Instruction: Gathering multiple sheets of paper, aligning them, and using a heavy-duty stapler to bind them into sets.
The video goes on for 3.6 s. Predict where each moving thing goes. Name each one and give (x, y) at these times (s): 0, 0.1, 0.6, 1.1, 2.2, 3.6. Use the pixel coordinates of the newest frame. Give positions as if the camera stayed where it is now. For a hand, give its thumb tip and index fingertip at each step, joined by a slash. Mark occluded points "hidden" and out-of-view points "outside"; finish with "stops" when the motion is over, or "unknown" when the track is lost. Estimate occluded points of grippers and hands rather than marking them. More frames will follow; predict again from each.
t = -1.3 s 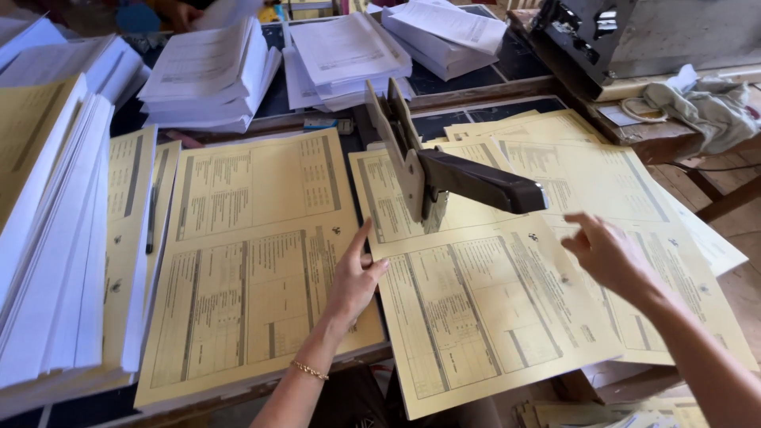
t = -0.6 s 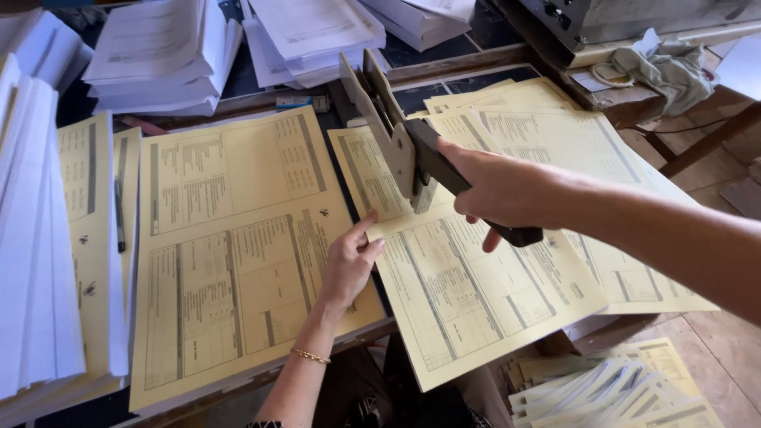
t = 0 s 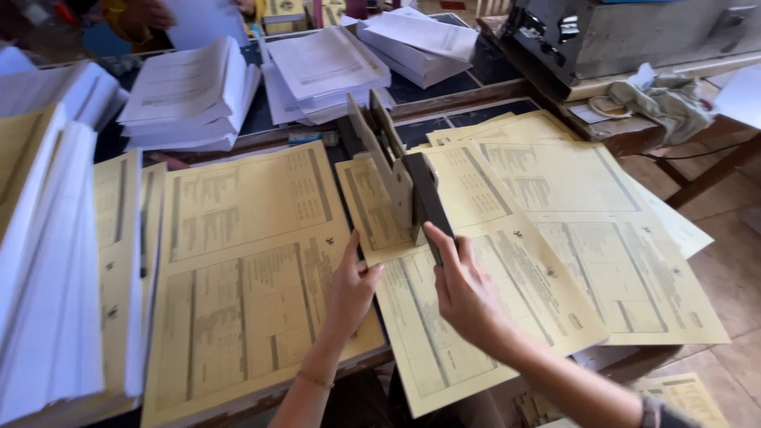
yellow printed form set: (466, 264) (463, 266) (458, 274) (482, 266) hidden hidden
yellow printed form set: (256, 271) (256, 271) (252, 275) (249, 269) (234, 266) (165, 242)
left hand: (379, 267)/(356, 234) (386, 268)/(358, 232) (339, 238)/(333, 242) (331, 230)/(331, 242) (315, 232)/(314, 250) (50, 346)/(41, 298)
right hand: (439, 271)/(424, 225) (444, 266)/(426, 220) (478, 393)/outside (540, 389)/(532, 370) unknown

